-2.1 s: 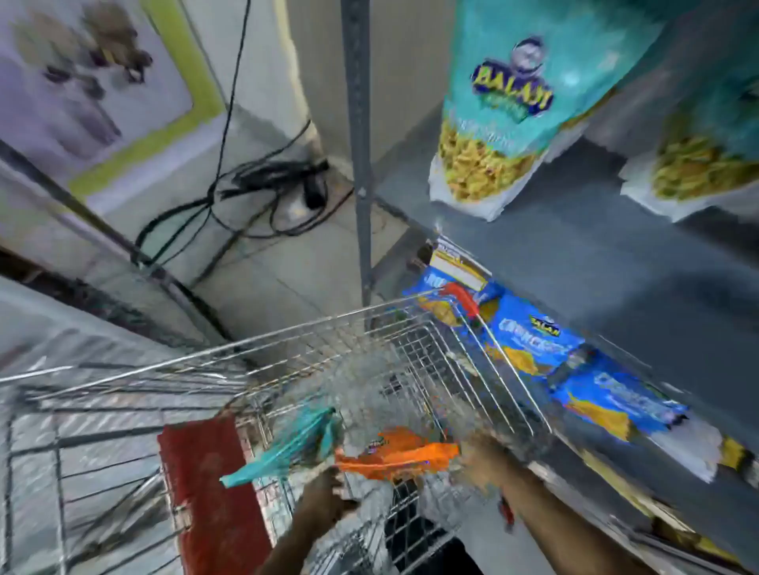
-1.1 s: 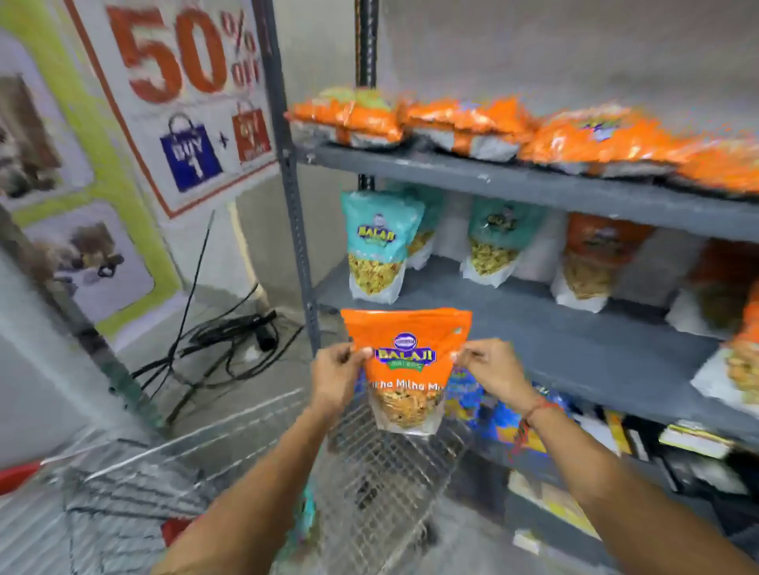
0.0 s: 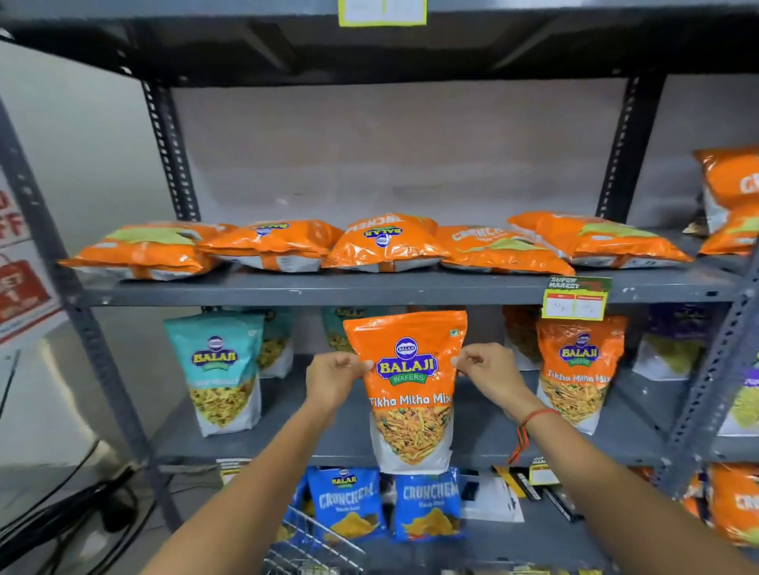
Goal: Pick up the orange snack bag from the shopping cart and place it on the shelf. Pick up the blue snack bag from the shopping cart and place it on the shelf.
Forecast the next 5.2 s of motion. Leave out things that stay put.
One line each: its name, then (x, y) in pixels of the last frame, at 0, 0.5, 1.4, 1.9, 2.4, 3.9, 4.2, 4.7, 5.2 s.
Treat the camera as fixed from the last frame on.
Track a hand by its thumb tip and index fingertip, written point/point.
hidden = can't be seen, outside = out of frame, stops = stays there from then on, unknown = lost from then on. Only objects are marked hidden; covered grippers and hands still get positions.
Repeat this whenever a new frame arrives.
orange Balaji snack bag: (408, 389) (442, 373) stops
teal Balaji snack bag: outside outside outside outside outside (299, 359) (312, 382) (337, 367) (347, 370)
left hand: (373, 362)/(367, 376) (416, 352)/(414, 360) (128, 501)/(119, 502) outside outside (236, 303)/(234, 305) (266, 344)/(268, 346) (300, 340)/(301, 340) (327, 370)/(318, 359)
right hand: (452, 358)/(457, 375) (475, 350)/(481, 363) (255, 398)/(263, 388) outside outside (349, 302)/(356, 324) (353, 341)/(365, 357) (366, 337)/(371, 349) (354, 377)/(368, 359)

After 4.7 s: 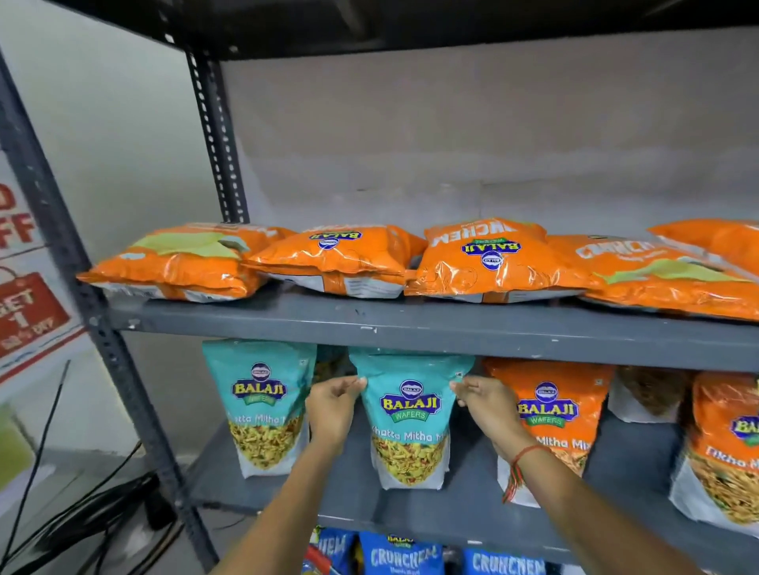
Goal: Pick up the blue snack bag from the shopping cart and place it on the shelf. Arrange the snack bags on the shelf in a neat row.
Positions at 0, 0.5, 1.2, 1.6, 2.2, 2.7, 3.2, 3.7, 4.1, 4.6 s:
orange Balaji snack bag: (726, 453) (726, 453) (726, 453) (726, 453) (726, 453) (726, 453) (726, 453) (737, 446) outside outside
left hand: (365, 380)/(366, 380) (398, 420)/(383, 400) (394, 471)/(376, 450) (482, 493)/(468, 475) (528, 489)/(508, 463) (542, 498)/(521, 471) (698, 513)/(665, 482) (756, 523)/(684, 483) (753, 529)/(688, 484) (566, 564)/(508, 509)
right hand: (452, 383)/(457, 399) (433, 433)/(447, 405) (423, 495)/(439, 446) (522, 535)/(546, 488) (568, 501)/(573, 465) (597, 521)/(613, 479) outside outside outside (647, 561)/(665, 534)

